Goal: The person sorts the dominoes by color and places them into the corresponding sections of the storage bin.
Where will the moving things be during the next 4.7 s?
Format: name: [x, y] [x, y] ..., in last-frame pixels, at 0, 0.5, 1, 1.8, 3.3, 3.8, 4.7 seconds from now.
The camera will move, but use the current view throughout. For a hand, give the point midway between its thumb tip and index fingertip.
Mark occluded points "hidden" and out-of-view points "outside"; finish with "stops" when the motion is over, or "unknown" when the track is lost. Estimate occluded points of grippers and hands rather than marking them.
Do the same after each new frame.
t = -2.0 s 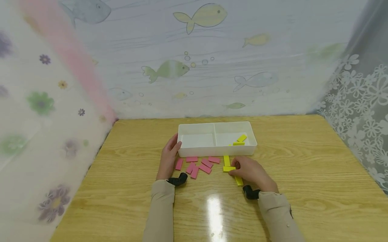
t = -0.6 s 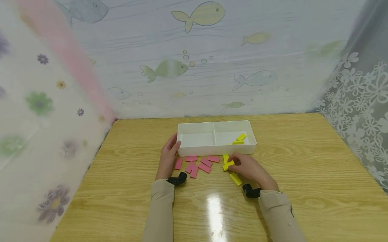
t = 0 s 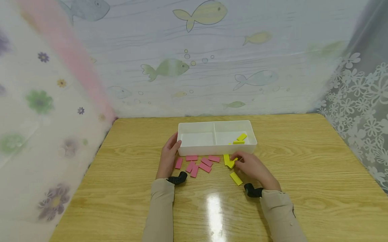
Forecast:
yellow domino: [233, 163] [234, 162] [232, 161] [233, 157] [241, 149] [241, 146] [242, 140]
right hand: [231, 162] [231, 160] [230, 160] [232, 154] [238, 146] [240, 144] [242, 138]

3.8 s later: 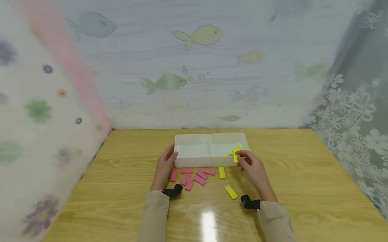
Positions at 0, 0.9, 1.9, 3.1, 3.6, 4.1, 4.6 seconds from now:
yellow domino: [236, 157] [237, 151] [234, 149] [226, 150] stops
right hand: [234, 155] [237, 150] [234, 148] [233, 149] [233, 148] [232, 149] [223, 160]

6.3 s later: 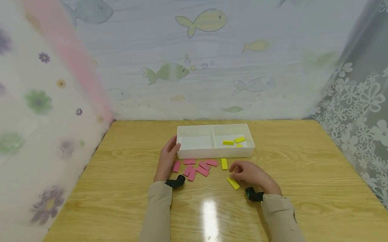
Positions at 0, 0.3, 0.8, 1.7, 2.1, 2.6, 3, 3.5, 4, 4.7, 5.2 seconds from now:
yellow domino: [233, 183] [233, 183] [234, 182] [231, 185] [232, 185] [231, 181] [233, 178] [234, 175] [242, 168] [241, 161] [243, 155]
right hand: [228, 174] [227, 175] [226, 177] [224, 178] [226, 179] [227, 175] [227, 174] [228, 171] [239, 165] [240, 158] [241, 153]

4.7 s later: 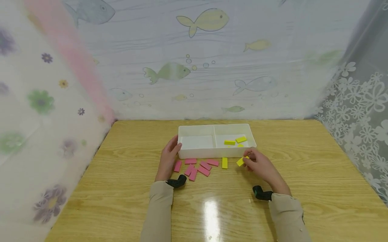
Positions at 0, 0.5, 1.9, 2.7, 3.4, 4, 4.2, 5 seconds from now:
yellow domino: [243, 161] [244, 155] [245, 147] [240, 143] [234, 138] [235, 141] [235, 142] [229, 139]
right hand: [241, 158] [242, 153] [244, 146] [241, 143] [235, 139] [234, 142] [233, 142] [231, 144]

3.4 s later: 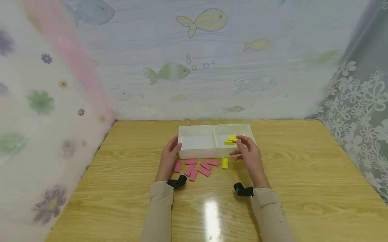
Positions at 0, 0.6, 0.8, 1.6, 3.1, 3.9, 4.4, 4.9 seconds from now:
right hand: [235, 139] [234, 142] [233, 142] [231, 144] [234, 145] [225, 160] [224, 161] [223, 165]

